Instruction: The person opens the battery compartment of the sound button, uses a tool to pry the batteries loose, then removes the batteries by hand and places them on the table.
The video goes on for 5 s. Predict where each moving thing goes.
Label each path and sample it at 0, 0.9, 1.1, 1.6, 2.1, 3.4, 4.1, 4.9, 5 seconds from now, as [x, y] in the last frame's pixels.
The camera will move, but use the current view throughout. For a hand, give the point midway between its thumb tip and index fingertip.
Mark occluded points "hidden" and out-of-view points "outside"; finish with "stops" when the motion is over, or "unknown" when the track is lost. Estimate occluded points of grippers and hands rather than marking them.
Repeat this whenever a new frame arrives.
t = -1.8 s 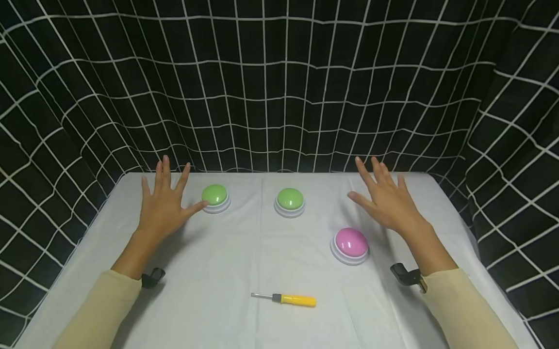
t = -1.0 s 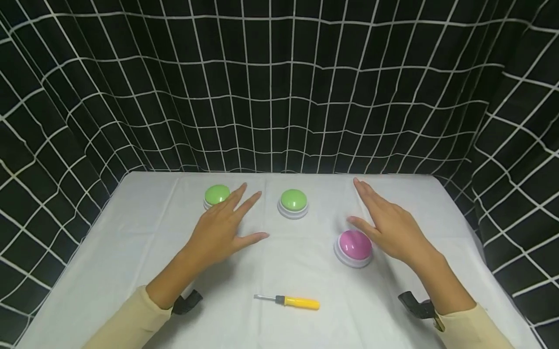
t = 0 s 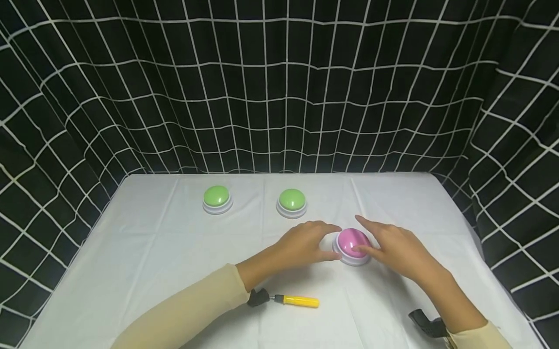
pink sound button with white base: [352, 246] [352, 246] [352, 245] [340, 231] [326, 230] [291, 237] [283, 246] [287, 236] [286, 236]
left hand: [347, 236] [355, 237] [355, 235] [344, 222] [329, 223] [294, 226] [290, 228] stops
right hand: [361, 227] [358, 239] [358, 236] [350, 226] [336, 226] [307, 224] [303, 232] stops

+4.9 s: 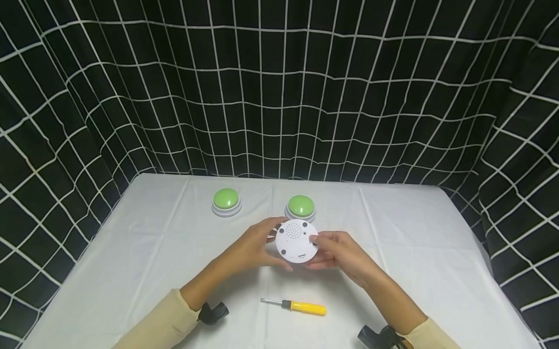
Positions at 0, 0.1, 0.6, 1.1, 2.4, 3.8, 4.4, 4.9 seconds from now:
pink sound button with white base: [297, 241] [296, 241] [292, 251] [292, 260] [289, 263] [287, 263] stops
white battery cover: [300, 249] [299, 249] [293, 258] [292, 267] [289, 269] stops
left hand: [302, 237] [303, 238] [301, 244] [299, 254] stops
right hand: [317, 236] [317, 236] [309, 245] [309, 257] [304, 252] [306, 267] [306, 267] [301, 263]

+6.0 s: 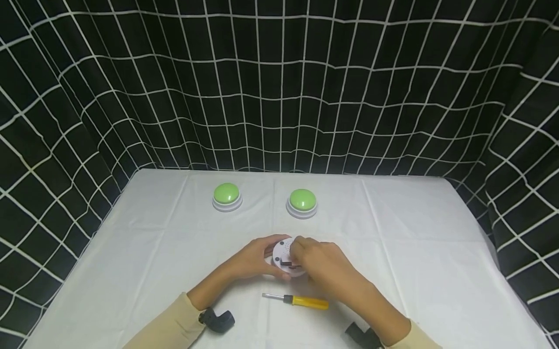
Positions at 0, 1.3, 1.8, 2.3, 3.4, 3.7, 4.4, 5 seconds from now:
white battery cover: [291, 259] [385, 246] [386, 248] [384, 249] [388, 250] stops
right hand: [312, 255] [393, 240] [397, 244] [394, 246] [349, 256] [327, 270] [310, 295] [309, 294]

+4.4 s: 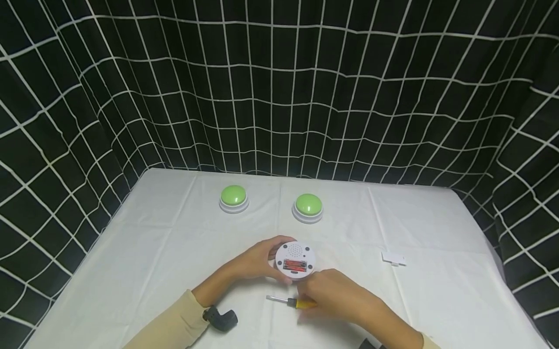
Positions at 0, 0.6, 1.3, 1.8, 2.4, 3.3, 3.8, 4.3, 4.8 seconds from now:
yellow-handled screwdriver: [300, 303] [300, 304] [304, 299] [310, 273] [320, 258] [324, 257] [331, 255] stops
right hand: [315, 299] [314, 299] [318, 289] [324, 268] [330, 253] [332, 253] [336, 250] [337, 255] [337, 255]

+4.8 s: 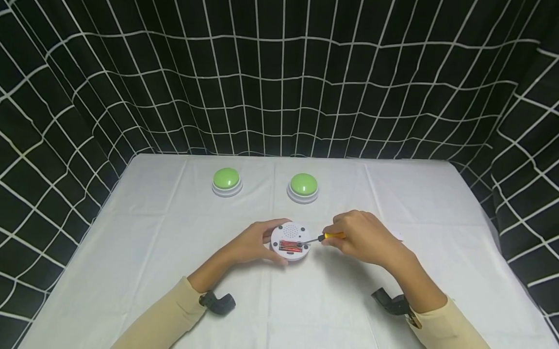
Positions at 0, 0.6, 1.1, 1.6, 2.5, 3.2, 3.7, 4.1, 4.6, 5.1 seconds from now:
yellow-handled screwdriver: [328, 236] [331, 235] [331, 230] [327, 240] [328, 241] [324, 242] [318, 242] [326, 243] stops

